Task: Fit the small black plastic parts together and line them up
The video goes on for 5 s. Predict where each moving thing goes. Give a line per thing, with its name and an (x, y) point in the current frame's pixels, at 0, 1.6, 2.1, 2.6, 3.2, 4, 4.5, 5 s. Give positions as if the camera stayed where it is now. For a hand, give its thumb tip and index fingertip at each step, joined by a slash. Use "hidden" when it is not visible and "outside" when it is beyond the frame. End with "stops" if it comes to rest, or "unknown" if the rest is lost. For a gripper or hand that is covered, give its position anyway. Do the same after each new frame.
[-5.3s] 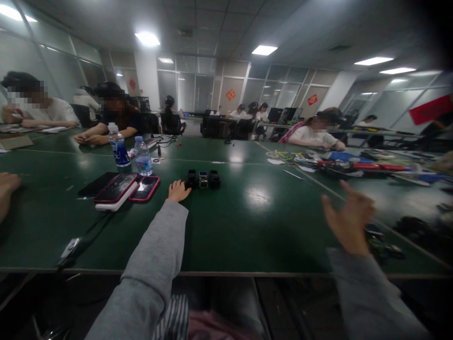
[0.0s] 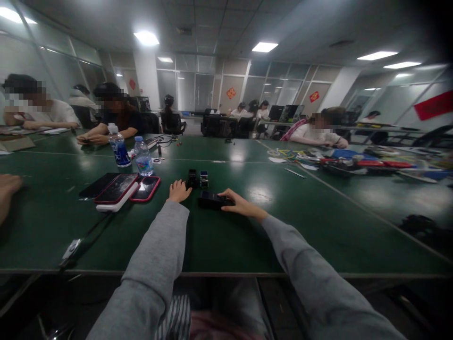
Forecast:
black plastic shell: (215, 199) (199, 202) (199, 202) (199, 202) (199, 201) (201, 195) stops
black plastic shell: (193, 178) (193, 178) (193, 178) (201, 179) (214, 184) hidden hidden (363, 233)
small toy car chassis: (204, 178) (370, 234) (377, 237) (377, 237) (377, 237) (377, 237) hidden hidden
left hand: (191, 187)/(185, 182) (191, 188)/(187, 183) (191, 187)/(186, 175) (198, 185)/(198, 178) (196, 199)/(202, 186) (199, 186)/(199, 181) stops
right hand: (225, 209)/(221, 196) (366, 240)/(370, 218) (350, 220)/(378, 202) (217, 185)/(217, 173) (217, 188)/(221, 181) unknown

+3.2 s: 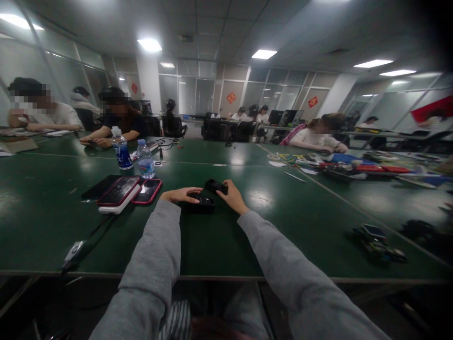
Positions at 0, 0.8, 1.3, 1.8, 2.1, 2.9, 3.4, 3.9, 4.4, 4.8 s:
black plastic shell: (200, 204) (203, 198) (202, 199) (203, 199) (204, 199) (203, 199) (204, 199) (209, 187) (210, 183) (211, 181)
black plastic shell: (216, 187) hidden hidden (365, 238) (281, 199) (212, 194) (212, 196) (218, 189) (219, 182) (219, 181)
left hand: (198, 202)/(204, 190) (201, 189)/(201, 184) (201, 189)/(201, 184) (201, 189)/(201, 184) (203, 188)/(202, 185) (207, 186)/(205, 182) (205, 185)/(206, 183) (208, 194)/(204, 181) (208, 190)/(205, 181) (211, 193)/(215, 184)

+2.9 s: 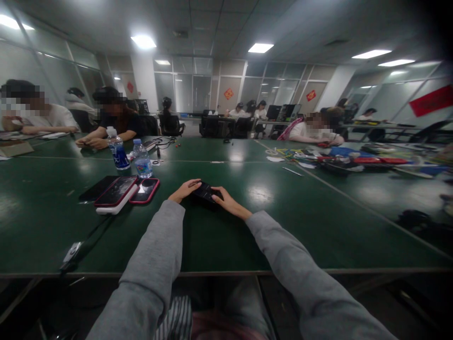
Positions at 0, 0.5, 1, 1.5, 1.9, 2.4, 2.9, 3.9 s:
black plastic shell: (201, 196) (202, 196) (206, 185) (207, 181) (209, 179) (208, 179) (208, 180) (202, 180)
black plastic shell: (210, 192) (210, 194) (216, 186) (216, 180) (216, 178) (219, 179) (220, 180) (224, 181)
left hand: (204, 184)/(203, 179) (201, 182)/(203, 180) (205, 191)/(201, 179) (205, 188)/(202, 179) (209, 190)/(212, 181) (208, 189)/(209, 185) (207, 189)/(206, 185) (206, 192)/(208, 179)
right hand: (212, 198)/(211, 188) (209, 209)/(212, 187) (212, 196)/(220, 181) (206, 190)/(221, 177) (210, 192)/(215, 177) (216, 192)/(218, 179) (221, 185)/(225, 180) (223, 188)/(223, 178)

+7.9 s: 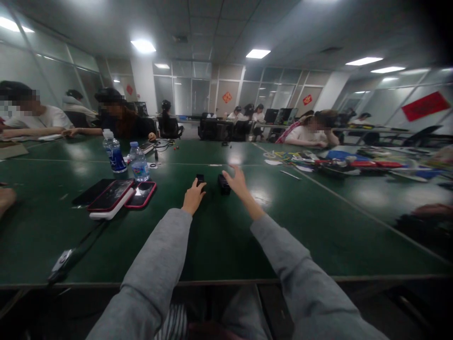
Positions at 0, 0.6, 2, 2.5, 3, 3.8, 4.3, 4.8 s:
black plastic shell: (200, 182) (188, 171) (189, 182) (186, 180) (187, 180) stops
black plastic shell: (224, 184) (222, 173) (213, 185) stops
left hand: (205, 192)/(206, 183) (193, 181)/(194, 171) (193, 184)/(195, 181) (193, 185)/(195, 182) (193, 185)/(195, 183) (202, 189)/(203, 184) (196, 185)/(194, 182) (201, 190)/(202, 184)
right hand: (224, 173)/(229, 166) (220, 182)/(224, 170) unknown

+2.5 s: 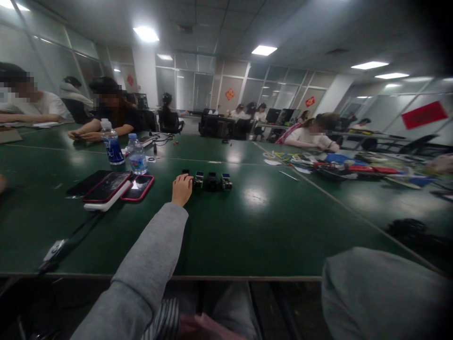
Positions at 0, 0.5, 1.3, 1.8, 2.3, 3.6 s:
left hand: (192, 181)/(194, 178) (192, 181)/(195, 179) (201, 186)/(202, 181) (196, 182)/(194, 178) (201, 187)/(201, 181) (189, 179)/(191, 177)

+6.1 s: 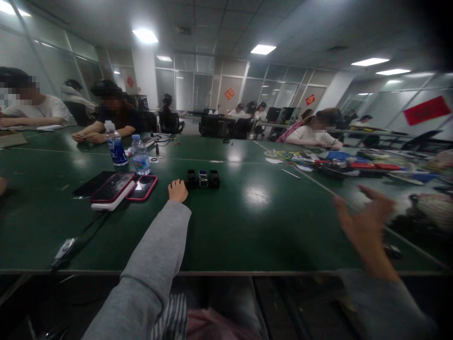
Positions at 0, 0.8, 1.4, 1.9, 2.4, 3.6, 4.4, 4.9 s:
black plastic shell: (214, 178) (219, 183) hidden hidden (349, 230) (225, 175) (224, 175) (222, 173)
small toy car chassis: (203, 178) (203, 178) (203, 178) (203, 178) (203, 178) (204, 178) (212, 186) (211, 183)
right hand: (316, 196)/(336, 180) (221, 190)/(223, 180) unknown

